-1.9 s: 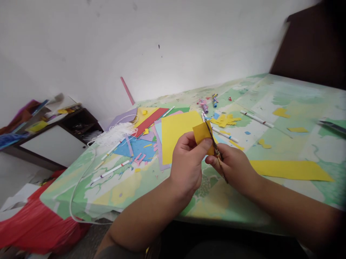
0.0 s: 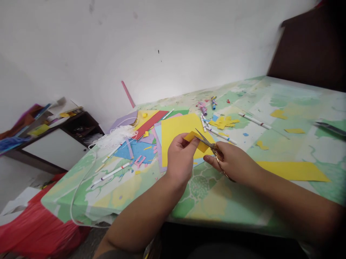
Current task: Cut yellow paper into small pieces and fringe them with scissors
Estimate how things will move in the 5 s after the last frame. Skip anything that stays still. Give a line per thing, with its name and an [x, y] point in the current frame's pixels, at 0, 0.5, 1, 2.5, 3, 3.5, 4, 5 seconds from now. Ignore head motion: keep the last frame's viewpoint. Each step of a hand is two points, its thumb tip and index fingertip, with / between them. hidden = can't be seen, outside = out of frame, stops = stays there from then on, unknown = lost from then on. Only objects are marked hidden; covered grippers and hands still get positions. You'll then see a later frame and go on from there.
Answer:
small folded yellow paper strip: [198, 142] [200, 144] [200, 144] [203, 151] stops
left hand: [198, 137]/[195, 135] [199, 138]/[195, 136] [198, 138]/[194, 135] [206, 142]/[209, 147] [207, 146]/[212, 151] [207, 144]/[210, 151] [207, 144]/[209, 150] [206, 140]/[206, 148]
right hand: [203, 156]/[217, 157] [204, 157]/[218, 158] [205, 155]/[223, 158] [211, 156]/[227, 156] [211, 160]/[228, 158] [211, 161]/[231, 157] [211, 160]/[231, 156] [212, 160]/[229, 158]

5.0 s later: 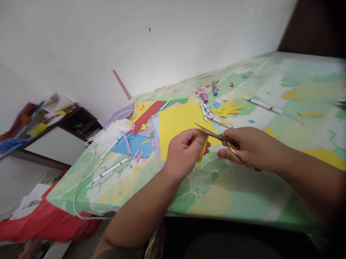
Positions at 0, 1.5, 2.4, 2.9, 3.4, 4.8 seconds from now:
left hand: [206, 131]/[207, 141] [206, 135]/[206, 144] [206, 134]/[206, 148] stops

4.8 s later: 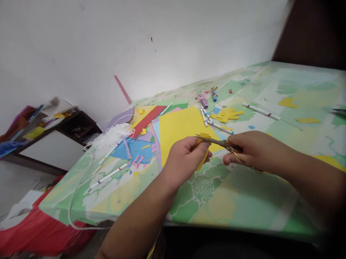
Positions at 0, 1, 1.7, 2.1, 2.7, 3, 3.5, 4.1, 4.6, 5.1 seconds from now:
small folded yellow paper strip: [204, 151] [204, 151] [203, 145] [203, 145] [204, 141] [204, 140] [206, 139] stops

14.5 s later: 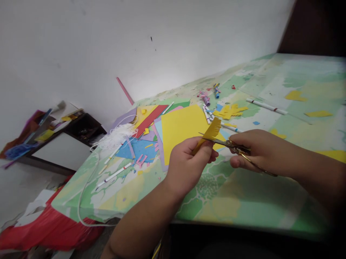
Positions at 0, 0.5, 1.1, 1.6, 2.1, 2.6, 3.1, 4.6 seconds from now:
left hand: [212, 141]/[217, 156] [211, 141]/[216, 157] [211, 139]/[216, 153] [211, 137]/[215, 151] [210, 140]/[213, 152] [210, 139]/[212, 148] [210, 139]/[214, 151] [211, 142]/[215, 153]

